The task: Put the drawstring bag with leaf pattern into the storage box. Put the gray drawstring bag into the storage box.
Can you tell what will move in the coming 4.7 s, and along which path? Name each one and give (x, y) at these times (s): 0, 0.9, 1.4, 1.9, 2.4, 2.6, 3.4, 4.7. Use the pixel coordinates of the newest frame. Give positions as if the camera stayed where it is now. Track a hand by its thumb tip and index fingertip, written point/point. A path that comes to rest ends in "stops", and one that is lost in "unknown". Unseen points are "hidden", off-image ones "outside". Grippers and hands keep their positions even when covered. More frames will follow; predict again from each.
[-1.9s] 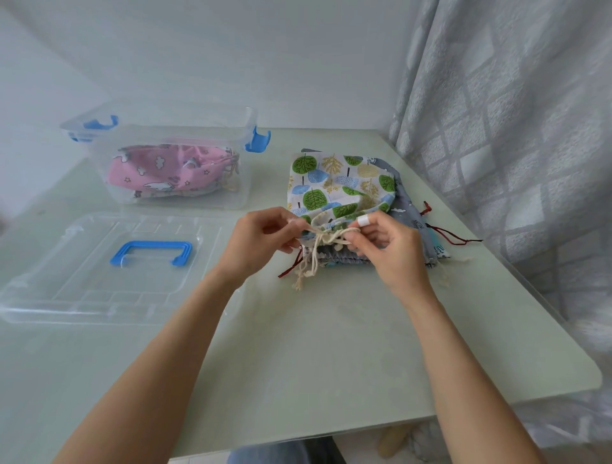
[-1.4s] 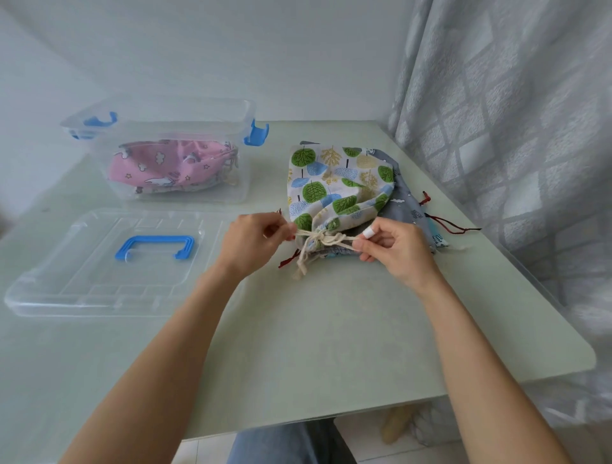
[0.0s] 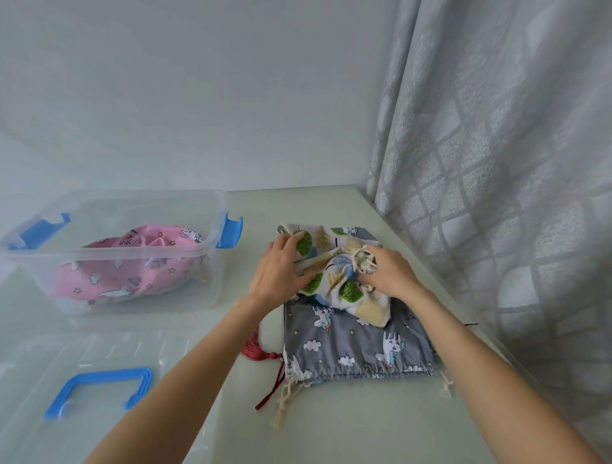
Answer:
leaf-pattern drawstring bag: (335, 273) (131, 171) (152, 270) (144, 264) stops
gray unicorn drawstring bag: (349, 335) (349, 335) (349, 335) (349, 335) (345, 308) (347, 312) (341, 313) (336, 305)
left hand: (314, 269)/(301, 229) (72, 176)/(66, 133) (89, 207)/(92, 198) (226, 291)/(236, 282) (296, 393)/(292, 369) (280, 394)/(280, 378) (282, 385)/(271, 367) (239, 298)/(240, 330)
right hand: (355, 276)/(364, 246) (180, 151)/(161, 125) (147, 233)/(163, 203) (261, 279)/(255, 274) (419, 383)/(413, 352) (426, 384)/(425, 365) (410, 381)/(425, 355) (398, 301)/(398, 334)

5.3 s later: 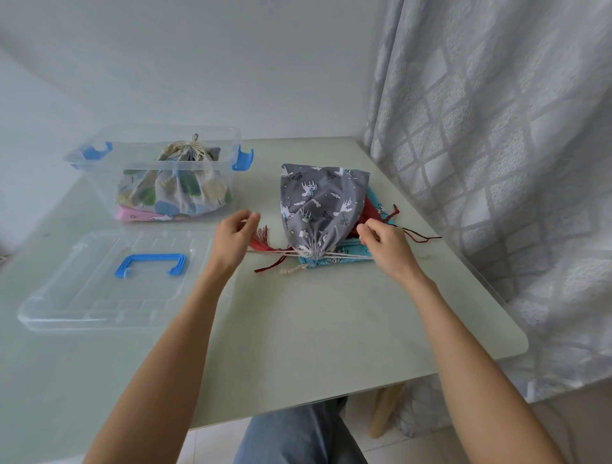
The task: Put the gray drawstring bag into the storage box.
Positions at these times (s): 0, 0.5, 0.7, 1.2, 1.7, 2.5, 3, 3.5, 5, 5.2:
gray unicorn drawstring bag: (321, 206) (318, 193) (318, 185) (324, 191) (323, 186) (324, 193) (323, 192) (322, 191) (321, 201) (322, 201)
left hand: (257, 214)/(252, 232) (254, 210)/(250, 221) (258, 196)/(255, 207) (272, 173)/(268, 172) (303, 207)/(305, 206) (311, 232)/(312, 229) (302, 212)/(308, 217) (282, 198)/(287, 202) (297, 255)/(292, 250) (293, 246)/(291, 245)
right hand: (360, 225)/(367, 245) (313, 207)/(302, 210) (291, 202)/(292, 211) (296, 196)/(290, 211) (307, 196)/(299, 193) (315, 218)/(315, 215) (317, 210)/(317, 200) (316, 206)/(314, 197) (324, 249)/(326, 250) (334, 243)/(340, 248)

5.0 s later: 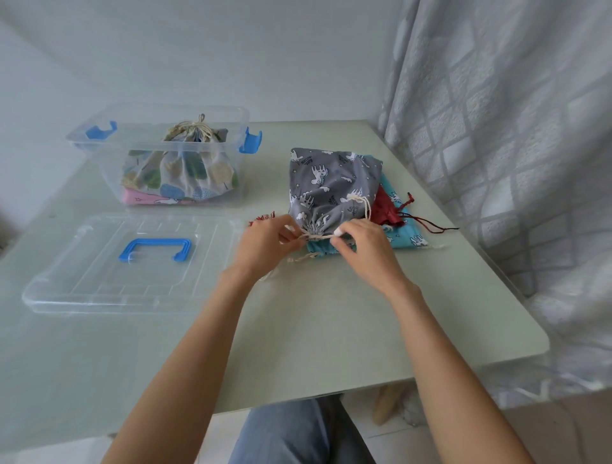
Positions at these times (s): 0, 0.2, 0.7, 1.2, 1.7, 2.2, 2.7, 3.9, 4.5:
left hand: (304, 243)/(299, 237) (301, 234)/(299, 233) (299, 238)/(297, 242) (281, 221)/(288, 226) (304, 232)/(315, 210) (311, 228)/(313, 214) (316, 227)/(312, 214) (311, 220)/(312, 225) (307, 218)/(315, 215)
right hand: (333, 237)/(335, 238) (344, 231)/(350, 237) (324, 221)/(328, 233) (310, 219)/(298, 222) (310, 223)/(311, 230) (315, 218)/(314, 227) (316, 217)/(310, 225) (322, 215)/(327, 213) (320, 218)/(326, 219)

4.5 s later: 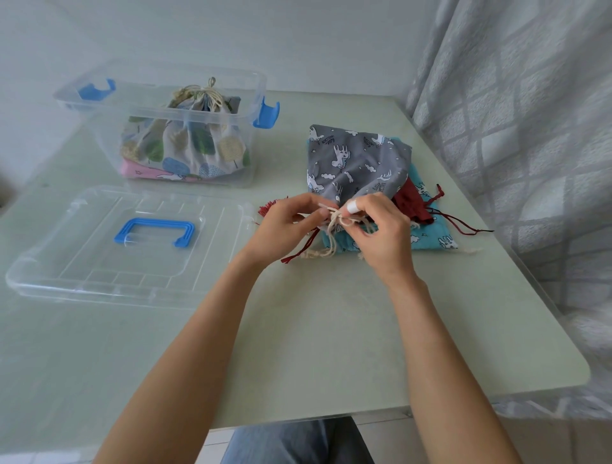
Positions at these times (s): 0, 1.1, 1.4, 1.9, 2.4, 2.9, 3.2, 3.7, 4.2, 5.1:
gray unicorn drawstring bag: (355, 166) (350, 171) (350, 173) (362, 182) (353, 155) (364, 172) (368, 168) (306, 103) (192, 78) (191, 114)
left hand: (328, 210)/(338, 208) (306, 207)/(311, 214) (305, 215)/(306, 221) (335, 234)/(336, 236) (324, 133)/(325, 131) (339, 168)/(323, 131) (336, 153)/(338, 117) (242, 75)/(236, 33) (114, 68)/(108, 43) (232, 107)/(240, 107)
right hand: (343, 212)/(350, 214) (366, 228)/(372, 229) (372, 238)/(378, 241) (397, 256)/(402, 254) (373, 166)/(376, 159) (370, 155)/(380, 127) (382, 152)/(396, 140) (326, 59)/(331, 30) (179, 15)/(180, 5) (268, 125)/(263, 119)

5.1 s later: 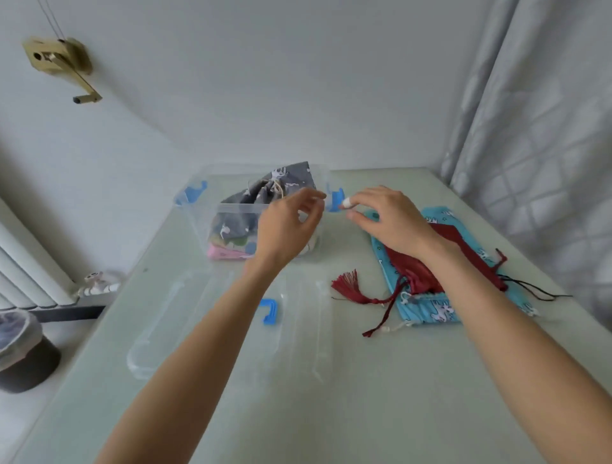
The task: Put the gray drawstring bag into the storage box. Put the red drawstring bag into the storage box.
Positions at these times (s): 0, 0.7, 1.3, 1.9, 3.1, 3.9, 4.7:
red satin drawstring bag: (435, 263) (448, 260) (454, 258) (450, 270) (430, 276) (439, 278) (449, 268)
left hand: (320, 201)/(324, 199) (408, 294)/(398, 275) (380, 271)/(382, 274) (354, 253)/(365, 258) (378, 286)/(372, 281) (393, 230)/(395, 222) (397, 205)/(405, 196)
right hand: (349, 212)/(342, 207) (505, 284)/(484, 261) (513, 290)/(498, 272) (499, 267)/(493, 282) (471, 273)/(486, 294) (388, 282)/(385, 262) (367, 280)/(371, 278)

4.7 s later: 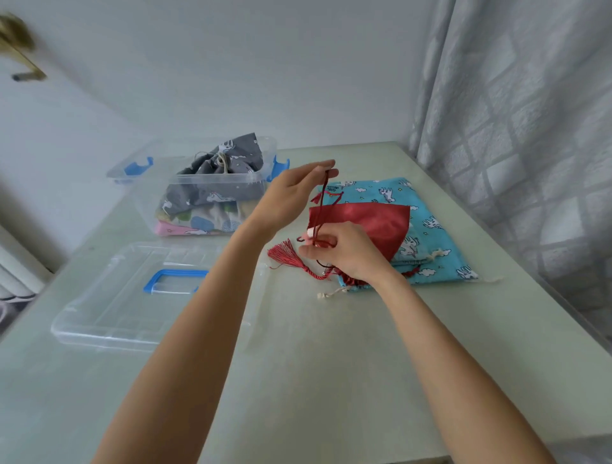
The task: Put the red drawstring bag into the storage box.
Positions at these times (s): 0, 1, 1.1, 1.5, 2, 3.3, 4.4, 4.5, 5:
red satin drawstring bag: (365, 228) (349, 240) (350, 242) (349, 241) (343, 259) (339, 255) (337, 263) stops
left hand: (320, 167)/(333, 160) (326, 215)/(336, 265) (319, 218)/(333, 250) (339, 240)/(347, 242) (338, 243)/(346, 237) (285, 253)/(286, 260) (307, 292)/(309, 293) (306, 293)/(308, 295) (315, 301)/(319, 301)
right hand: (297, 246)/(306, 246) (358, 216)/(353, 212) (355, 232)/(348, 217) (357, 234)/(351, 213) (343, 237)/(344, 224) (411, 261)/(413, 251) (379, 288)/(385, 300) (385, 292)/(395, 305) (356, 261)/(350, 271)

